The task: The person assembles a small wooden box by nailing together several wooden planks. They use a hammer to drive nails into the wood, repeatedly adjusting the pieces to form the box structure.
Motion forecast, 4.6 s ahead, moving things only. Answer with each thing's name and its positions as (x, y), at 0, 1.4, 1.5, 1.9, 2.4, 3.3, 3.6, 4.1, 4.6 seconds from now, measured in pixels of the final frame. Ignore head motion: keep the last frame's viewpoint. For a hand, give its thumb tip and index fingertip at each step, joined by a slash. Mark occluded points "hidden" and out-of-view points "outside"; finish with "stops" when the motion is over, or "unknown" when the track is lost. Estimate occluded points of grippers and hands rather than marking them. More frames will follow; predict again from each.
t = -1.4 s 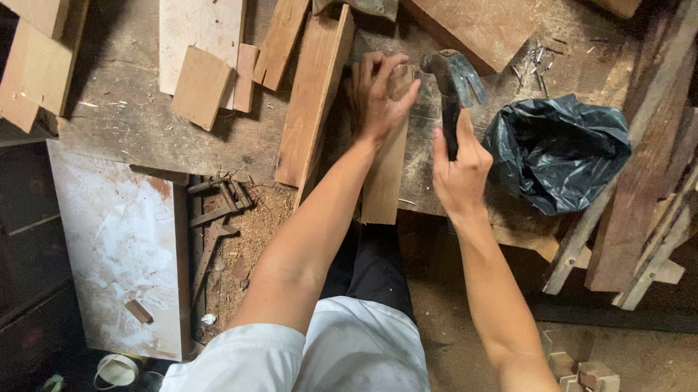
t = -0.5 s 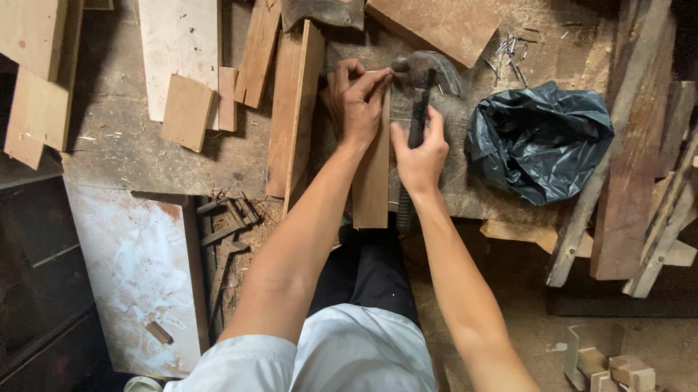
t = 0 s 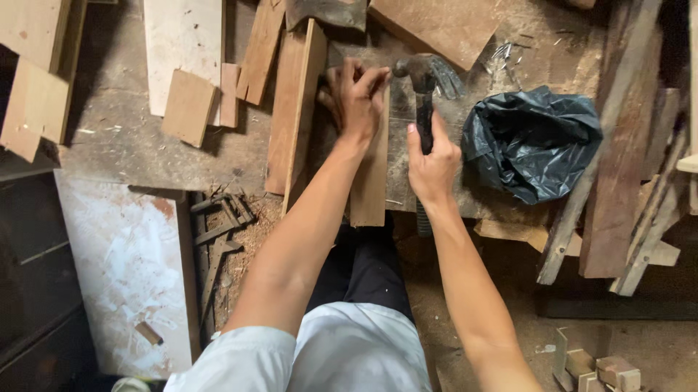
left hand: (385, 81)/(383, 77) (387, 82)/(383, 80) (389, 80)/(386, 76) (389, 82)/(386, 62) (392, 80)/(388, 77) (389, 81)/(385, 77) (399, 91)/(385, 70) (399, 90)/(378, 62) (401, 89)/(380, 62)
right hand: (411, 124)/(427, 101) (407, 130)/(426, 106) (406, 127)/(426, 105) (419, 128)/(443, 97) (413, 128)/(436, 99) (408, 129)/(426, 104) (416, 130)/(430, 111) (413, 130)/(431, 101) (417, 130)/(434, 103)

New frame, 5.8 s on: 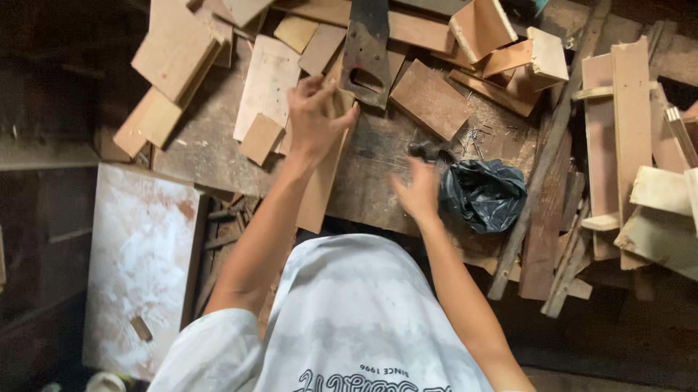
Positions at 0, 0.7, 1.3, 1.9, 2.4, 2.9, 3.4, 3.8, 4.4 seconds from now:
claw hammer with black handle: (432, 163) (438, 155) (433, 163) (429, 163) (428, 163) (429, 163) (422, 148) (415, 129) (382, 117)
partly assembled wooden box: (333, 114) (333, 114) (345, 159) (345, 162) (346, 162) (347, 162) (343, 162) (335, 162) (328, 164)
left hand: (356, 112)/(337, 81) (338, 120)/(329, 117) (335, 117)/(325, 125) (334, 121)/(324, 133) (336, 121)/(321, 134) (337, 121)/(324, 132) (338, 122)/(325, 129) (340, 120)/(326, 131) (338, 122)/(330, 125)
right hand: (394, 178)/(407, 160) (411, 144)/(426, 135) (426, 168)/(441, 159) (422, 168)/(435, 160) (421, 170)/(434, 161) (422, 169)/(431, 162) (414, 154)/(419, 152) (409, 138)/(413, 138) (379, 133)/(390, 102)

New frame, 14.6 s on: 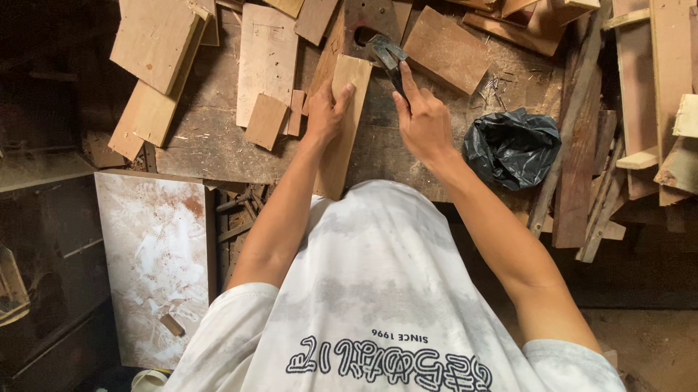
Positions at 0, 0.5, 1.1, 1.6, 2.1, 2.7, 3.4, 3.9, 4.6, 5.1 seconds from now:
claw hammer with black handle: (395, 73) (392, 75) (389, 82) (388, 87) (396, 84) (393, 86) (390, 85) (390, 90) (384, 89) (443, 104)
left hand: (350, 86)/(339, 86) (350, 84)/(342, 89) (352, 86)/(339, 99) (354, 87)/(340, 100) (352, 89)/(339, 99) (352, 87)/(338, 100) (351, 89)/(338, 97) (350, 89)/(340, 92) (347, 86)/(342, 89) (357, 102)/(343, 99)
right hand: (394, 97)/(406, 60) (394, 99)/(403, 62) (395, 101)/(401, 68) (396, 102)/(403, 68) (398, 102)/(405, 71) (398, 105)/(406, 73) (393, 103)/(401, 73) (393, 104)/(397, 74) (390, 108)/(396, 78) (434, 108)/(438, 100)

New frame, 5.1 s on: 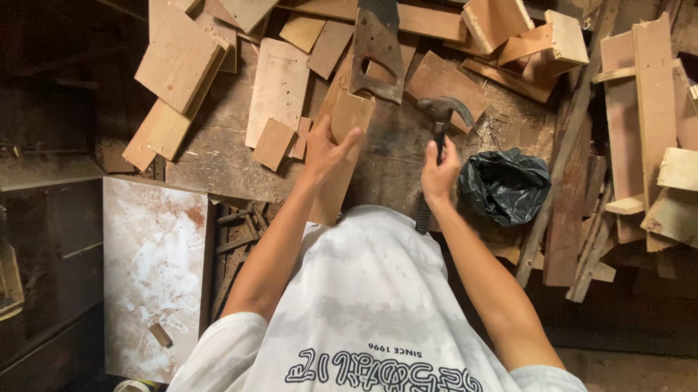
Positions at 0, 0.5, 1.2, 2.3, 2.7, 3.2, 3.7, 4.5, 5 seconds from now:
narrow light wooden plank: (340, 159) (339, 160) (357, 188) (343, 127) (340, 128) (345, 128) (351, 165) (343, 167) (336, 167)
partly assembled wooden box: (339, 156) (345, 120) (363, 147) (353, 128) (354, 129) (356, 129) (355, 152) (345, 172) (340, 174)
left hand: (359, 131)/(346, 126) (355, 160)/(338, 144) (378, 191)/(354, 185) (326, 80)/(332, 96) (328, 81)/(335, 92) (327, 84)/(334, 98) (324, 173)/(333, 87) (338, 170)/(335, 152) (369, 148)/(370, 142)
right hand: (431, 140)/(436, 132) (426, 144)/(428, 144) (418, 137)/(395, 132) (358, 147)/(368, 105) (356, 146)/(371, 110) (356, 149)/(373, 112) (352, 165)/(355, 110) (383, 150)/(392, 126) (383, 145)/(395, 138)

